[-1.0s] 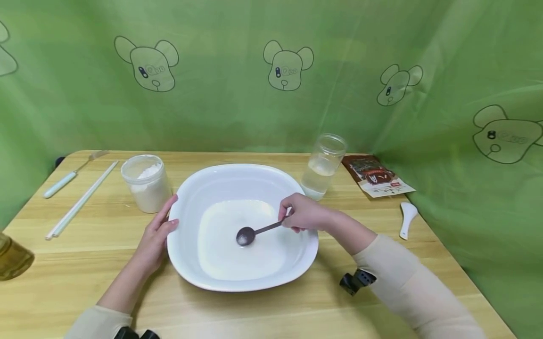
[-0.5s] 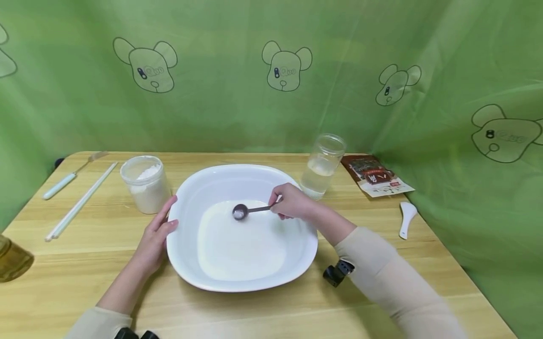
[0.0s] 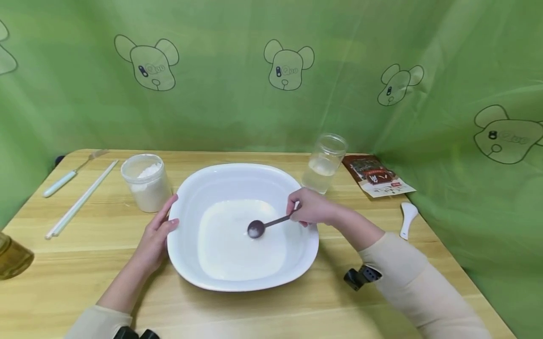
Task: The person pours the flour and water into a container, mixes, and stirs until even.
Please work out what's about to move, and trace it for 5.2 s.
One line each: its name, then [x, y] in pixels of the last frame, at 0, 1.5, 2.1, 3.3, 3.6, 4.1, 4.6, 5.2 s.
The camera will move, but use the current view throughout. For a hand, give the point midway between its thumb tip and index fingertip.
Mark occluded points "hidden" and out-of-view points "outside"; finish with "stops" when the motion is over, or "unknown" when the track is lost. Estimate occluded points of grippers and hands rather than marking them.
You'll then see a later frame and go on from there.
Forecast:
dark brown spoon: [271, 224] [286, 223] [241, 212] [259, 202] [237, 220] [274, 207] [237, 214] [278, 207]
right hand: [303, 217] [316, 214] [274, 211] [289, 201] [273, 214] [302, 204] [271, 211] [306, 204]

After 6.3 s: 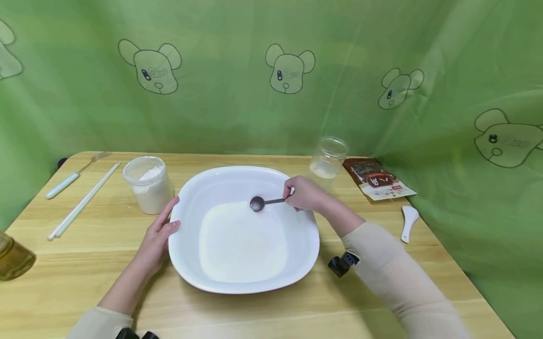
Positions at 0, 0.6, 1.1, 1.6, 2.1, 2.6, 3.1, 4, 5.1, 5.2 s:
dark brown spoon: [271, 202] [239, 216] [263, 203] [230, 217] [264, 215] [239, 212] [238, 246] [229, 225] [240, 230] [245, 232]
right hand: [300, 201] [273, 212] [292, 202] [263, 214] [295, 211] [270, 212] [275, 233] [263, 222] [276, 224] [280, 226]

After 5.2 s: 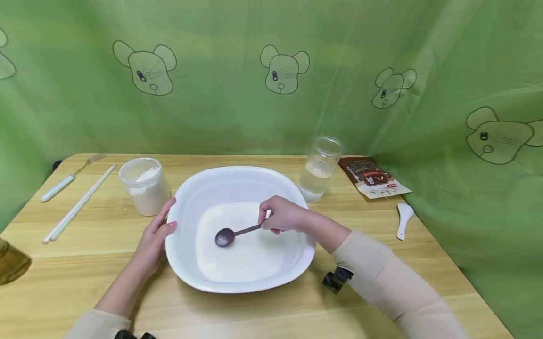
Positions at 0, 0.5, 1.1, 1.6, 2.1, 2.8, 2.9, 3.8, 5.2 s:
dark brown spoon: [242, 232] [260, 208] [247, 241] [264, 210] [229, 228] [278, 229] [277, 223] [235, 218] [244, 206]
right hand: [277, 225] [289, 208] [283, 228] [292, 207] [264, 224] [309, 218] [308, 212] [267, 215] [273, 206]

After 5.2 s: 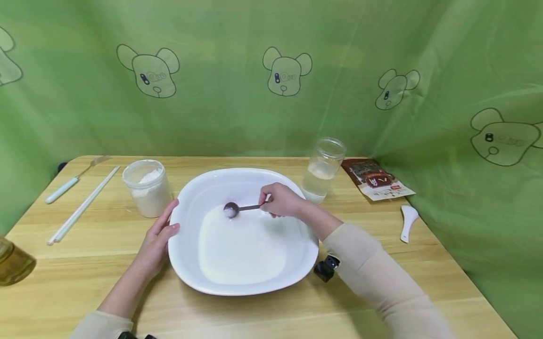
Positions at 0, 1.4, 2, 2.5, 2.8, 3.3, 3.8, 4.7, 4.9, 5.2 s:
dark brown spoon: [246, 208] [260, 206] [236, 246] [282, 237] [274, 214] [228, 228] [260, 256] [249, 212] [239, 223] [247, 248]
right hand: [275, 208] [288, 205] [271, 235] [312, 226] [302, 209] [261, 224] [294, 241] [279, 209] [272, 219] [283, 237]

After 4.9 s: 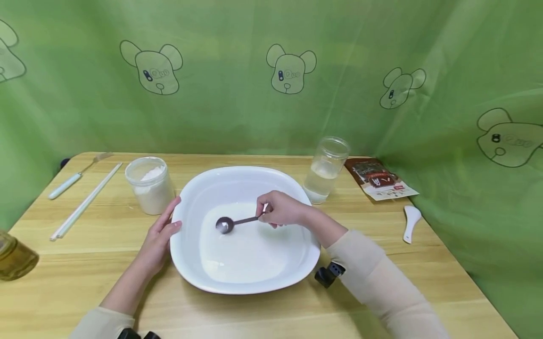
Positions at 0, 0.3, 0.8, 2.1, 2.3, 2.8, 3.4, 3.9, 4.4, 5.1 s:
dark brown spoon: [241, 221] [249, 247] [290, 229] [261, 254] [282, 243] [265, 206] [244, 240] [284, 224] [258, 206] [264, 248]
right hand: [274, 218] [285, 237] [321, 222] [299, 241] [315, 231] [295, 206] [280, 231] [316, 217] [289, 206] [300, 234]

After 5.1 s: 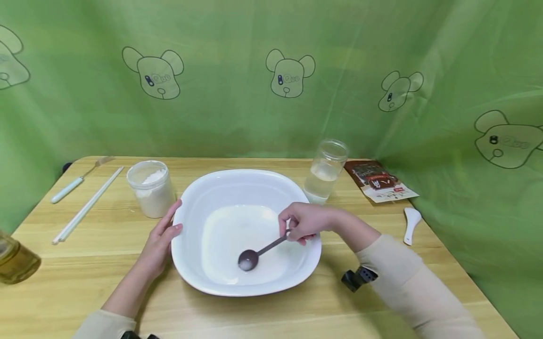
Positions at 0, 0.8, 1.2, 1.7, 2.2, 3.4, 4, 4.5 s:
dark brown spoon: [265, 250] [246, 215] [251, 250] [284, 222] [252, 213] [265, 208] [251, 243] [283, 214]
right hand: [300, 236] [278, 210] [286, 235] [314, 215] [283, 209] [294, 206] [286, 230] [311, 208]

